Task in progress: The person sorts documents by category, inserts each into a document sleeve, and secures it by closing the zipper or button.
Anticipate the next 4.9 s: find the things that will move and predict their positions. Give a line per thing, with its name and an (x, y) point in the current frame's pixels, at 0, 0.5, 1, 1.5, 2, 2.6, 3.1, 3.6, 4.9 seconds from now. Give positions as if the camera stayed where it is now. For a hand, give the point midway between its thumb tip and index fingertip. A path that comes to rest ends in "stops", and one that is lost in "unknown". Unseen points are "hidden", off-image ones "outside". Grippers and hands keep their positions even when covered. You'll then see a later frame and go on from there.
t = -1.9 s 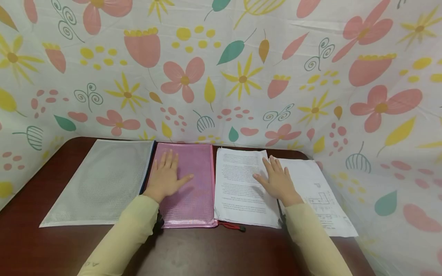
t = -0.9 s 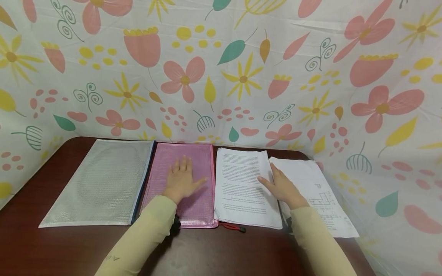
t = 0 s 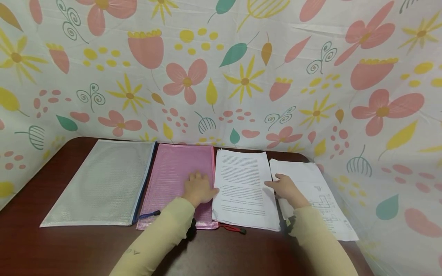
stack of printed text pages: (244, 188) (245, 188) (248, 185) (253, 182) (253, 180) (253, 176) (249, 181) (246, 183) (239, 175)
right hand: (278, 180) (279, 191) (282, 188) (287, 188) (286, 187) (288, 184) (284, 188) (278, 188) (271, 182)

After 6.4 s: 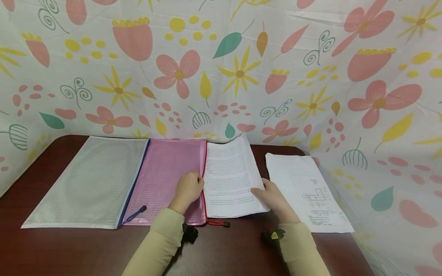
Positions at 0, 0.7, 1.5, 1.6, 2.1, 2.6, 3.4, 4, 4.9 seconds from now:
stack of printed text pages: (229, 178) (228, 174) (227, 180) (227, 179) (229, 172) (225, 172) (218, 173) (217, 172) (213, 173)
left hand: (206, 182) (208, 182) (208, 183) (208, 183) (208, 180) (210, 178) (210, 176) (212, 174) (215, 175)
right hand: (260, 185) (257, 182) (258, 171) (258, 169) (260, 163) (258, 162) (252, 165) (251, 164) (247, 165)

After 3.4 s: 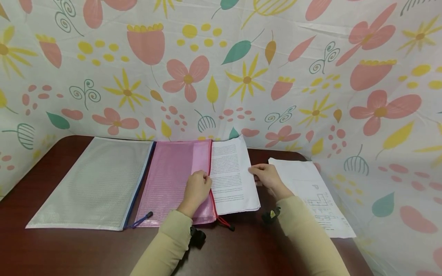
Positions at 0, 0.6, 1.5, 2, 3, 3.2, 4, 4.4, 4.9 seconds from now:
pink mesh zipper pouch: (178, 180) (181, 180) (183, 180) (185, 180) (188, 181) stops
stack of printed text pages: (222, 176) (221, 175) (218, 176) (216, 176) (209, 178) (208, 178) (205, 178) (202, 178) (198, 178)
left hand: (215, 179) (218, 177) (221, 178) (222, 178) (224, 179) stops
right hand: (256, 169) (255, 168) (252, 169) (250, 170) (245, 172) (244, 172) (240, 173) (238, 174) (234, 175)

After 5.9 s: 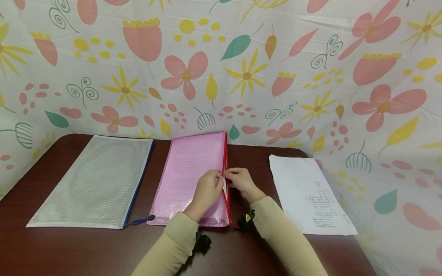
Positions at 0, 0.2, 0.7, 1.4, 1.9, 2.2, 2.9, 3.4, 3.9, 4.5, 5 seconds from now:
left hand: (229, 177) (229, 177) (228, 176) (232, 197) (233, 207) stops
right hand: (230, 174) (230, 174) (235, 183) (243, 227) (241, 219) (240, 215) (239, 210) (238, 202) (238, 196) (238, 195) (239, 199)

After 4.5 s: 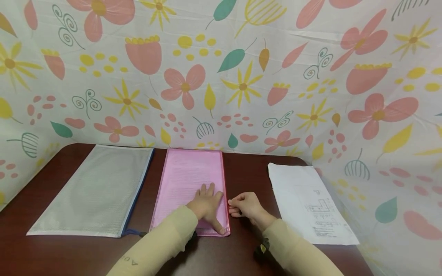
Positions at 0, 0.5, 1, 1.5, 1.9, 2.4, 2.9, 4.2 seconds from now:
pink mesh zipper pouch: (192, 190) (192, 190) (192, 190) (192, 189) (192, 190) (195, 189) (204, 193) (204, 194)
stack of printed text pages: (192, 190) (192, 190) (192, 190) (192, 189) (192, 190) (195, 189) (204, 193) (204, 194)
right hand: (236, 203) (237, 206) (236, 200) (235, 194) (235, 190) (236, 187) (245, 184) (243, 172)

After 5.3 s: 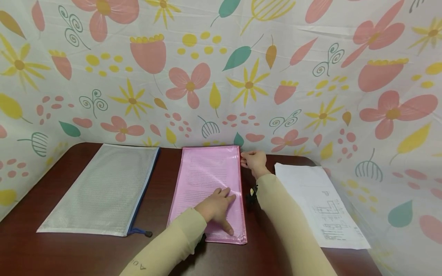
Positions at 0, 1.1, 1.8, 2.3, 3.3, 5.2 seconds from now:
pink mesh zipper pouch: (209, 192) (209, 192) hidden hidden (240, 192) (241, 192)
stack of printed text pages: (209, 192) (209, 192) hidden hidden (239, 192) (239, 192)
right hand: (249, 154) (250, 154) (267, 175) (320, 189) unknown

